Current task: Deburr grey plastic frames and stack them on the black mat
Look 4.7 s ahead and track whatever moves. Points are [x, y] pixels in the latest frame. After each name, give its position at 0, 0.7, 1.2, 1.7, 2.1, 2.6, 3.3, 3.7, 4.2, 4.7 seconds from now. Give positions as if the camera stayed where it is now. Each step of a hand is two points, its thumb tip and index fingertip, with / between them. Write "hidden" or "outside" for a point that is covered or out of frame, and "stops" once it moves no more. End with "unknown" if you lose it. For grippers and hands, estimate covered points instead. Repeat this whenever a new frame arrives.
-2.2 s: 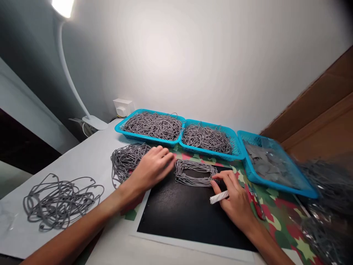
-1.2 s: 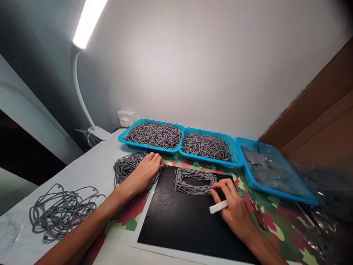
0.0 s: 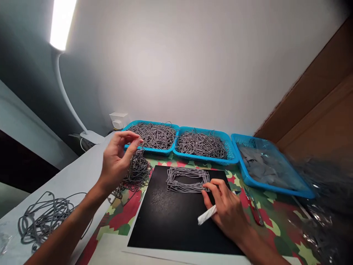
white-handled deburring knife: [208, 214] [211, 218] [234, 231] [228, 224] [225, 217] [229, 206] [233, 186] [230, 199] [229, 196] [229, 193]
thin grey plastic frame: [138, 158] [125, 98] [209, 231] [199, 234] [203, 225] [200, 222] [203, 195] [199, 192] [198, 189] [198, 188]
left hand: [141, 140]/[137, 137] [120, 82]/[104, 51] [200, 226]/[211, 231] [183, 233]/[179, 226] [179, 216]/[177, 216] [178, 212]/[181, 206] [183, 182]/[179, 191] [183, 187]/[177, 186] [184, 191]/[184, 182] [184, 177]/[183, 185]
right hand: [206, 192]/[204, 187] [209, 192]/[206, 191] [223, 199]/[216, 204] [215, 208]/[214, 210] [211, 205]/[217, 212] [214, 206]/[214, 205] [218, 184]/[217, 185] [218, 186]/[216, 183] [218, 183]/[218, 180] [219, 183]/[216, 179]

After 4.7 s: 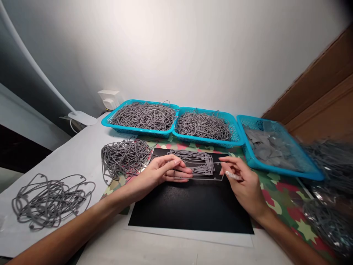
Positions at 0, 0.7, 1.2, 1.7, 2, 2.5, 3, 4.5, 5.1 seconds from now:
white-handled deburring knife: [232, 175] [225, 173] [227, 173] [226, 169] [219, 167] [216, 170] [214, 173] [219, 180] [224, 198]
thin grey plastic frame: [199, 171] [195, 166] [196, 169] [195, 163] [191, 161] hidden hidden hidden hidden
thin grey plastic frame: hidden hidden hidden hidden hidden hidden hidden [157, 167] [168, 180]
left hand: [184, 159]/[183, 167] [179, 158]/[177, 165] [178, 157]/[178, 163] [174, 155]/[175, 161] [173, 154]/[172, 160] [176, 159]/[171, 153] [171, 160]/[177, 159] [163, 168]/[159, 169] [167, 177]/[159, 180]
right hand: [222, 165]/[219, 161] [216, 165]/[215, 166] [218, 165]/[217, 167] [217, 162]/[214, 160] [212, 160]/[209, 155] [209, 163]/[208, 160] [216, 165]/[205, 163] [214, 164]/[210, 161] [208, 185]/[205, 166]

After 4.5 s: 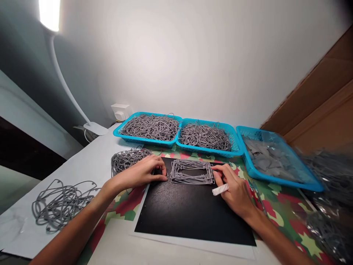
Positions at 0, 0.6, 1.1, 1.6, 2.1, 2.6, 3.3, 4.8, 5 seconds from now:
white-handled deburring knife: [221, 189] [224, 206] [231, 225] [222, 208] [218, 199] [239, 211] [216, 199] [219, 174] [219, 171]
thin grey plastic frame: [162, 175] [173, 186] [196, 198] [197, 226] [194, 222] [199, 200] [195, 206] [193, 173] [193, 172]
left hand: [168, 176]/[163, 177] [173, 183]/[165, 186] [184, 190]/[177, 193] [178, 224]/[169, 210] [181, 220]/[177, 207] [175, 204]/[171, 199] [179, 194]/[176, 190] [179, 162]/[175, 166] [179, 163]/[175, 166]
right hand: [215, 173]/[211, 171] [209, 193]/[207, 175] [211, 202]/[209, 203] [212, 207]/[213, 205] [219, 196]/[215, 200] [224, 200]/[220, 195] [214, 200]/[216, 206] [211, 172]/[212, 170] [212, 170]/[212, 170]

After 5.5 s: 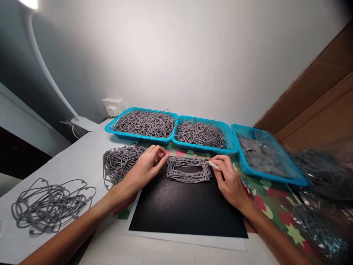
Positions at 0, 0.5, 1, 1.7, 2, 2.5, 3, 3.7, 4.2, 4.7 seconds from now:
white-handled deburring knife: [215, 166] [214, 172] [213, 172] [214, 172] [217, 174] [194, 205] [205, 197] [221, 188] [219, 186] [212, 189]
thin grey plastic frame: hidden hidden hidden [131, 151] [163, 183] [170, 207] [181, 201] [189, 194] [186, 204] [183, 201]
left hand: [168, 155]/[166, 157] [152, 156]/[147, 156] [155, 152]/[150, 156] [131, 126]/[122, 127] [181, 207]/[187, 209] [162, 164]/[151, 173] [179, 186]/[177, 186] [178, 188]/[166, 189] [179, 193]/[167, 198] [175, 191]/[166, 197]
right hand: [215, 166]/[207, 164] [214, 171]/[208, 169] [215, 172]/[208, 170] [214, 172]/[209, 170] [216, 172]/[210, 172] [190, 208]/[193, 207] [207, 194]/[201, 198] [212, 189]/[211, 183] [209, 191]/[208, 191] [207, 190]/[205, 193]

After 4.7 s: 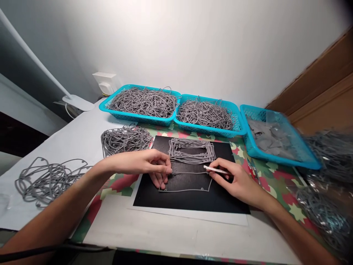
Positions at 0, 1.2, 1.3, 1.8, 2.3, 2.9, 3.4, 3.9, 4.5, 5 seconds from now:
white-handled deburring knife: [216, 170] [225, 157] [226, 155] [227, 155] [229, 155] [228, 148] [220, 147] [209, 147] [213, 157] [215, 157]
thin grey plastic frame: [186, 181] [194, 162] [194, 166] [196, 165] [196, 163] [194, 156] [192, 147] hidden hidden hidden
left hand: [178, 172]/[168, 177] [179, 152]/[172, 160] [180, 153]/[172, 160] [181, 154]/[173, 162] [180, 154]/[173, 162] [178, 147]/[174, 155] [174, 137]/[171, 142] [174, 138]/[170, 142] [153, 143]/[143, 142] [146, 114]/[137, 123]
right hand: [210, 171]/[208, 174] [214, 156]/[215, 154] [216, 157]/[217, 154] [218, 155]/[219, 151] [220, 155]/[220, 153] [218, 149]/[221, 147] [214, 146]/[212, 147] [214, 150]/[202, 140] [217, 154]/[210, 153] [217, 155]/[211, 154]

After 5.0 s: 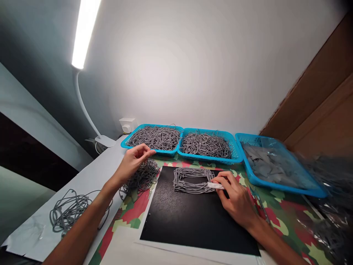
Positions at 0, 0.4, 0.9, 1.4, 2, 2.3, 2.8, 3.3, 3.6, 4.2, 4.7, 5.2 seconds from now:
white-handled deburring knife: [216, 185] [218, 186] [220, 225] [201, 227] [243, 237] [264, 240] [265, 247] [202, 237] [206, 244] [229, 256] stops
tangled bunch of grey plastic frames: [148, 171] [151, 206] [176, 216] [179, 220] [187, 210] [189, 206] [183, 211] [169, 212] [170, 206] [182, 217] stops
left hand: [157, 151]/[150, 157] [159, 189]/[156, 195] [181, 192]/[183, 197] [188, 232]/[173, 212] [171, 219]/[166, 215] [164, 208]/[158, 205] [162, 209]/[148, 201] [168, 196]/[151, 208] [133, 142]/[126, 166] [173, 204]/[169, 197] [174, 201]/[171, 194] [168, 196]/[162, 198]
right hand: [218, 184]/[212, 183] [218, 184]/[212, 183] [209, 216]/[207, 210] [199, 228]/[201, 224] [231, 211]/[226, 221] [240, 212]/[244, 222] [245, 226]/[240, 232] [200, 226]/[201, 229] [203, 226]/[204, 233] [222, 235]/[228, 253] [223, 232]/[228, 249] [225, 229]/[233, 247]

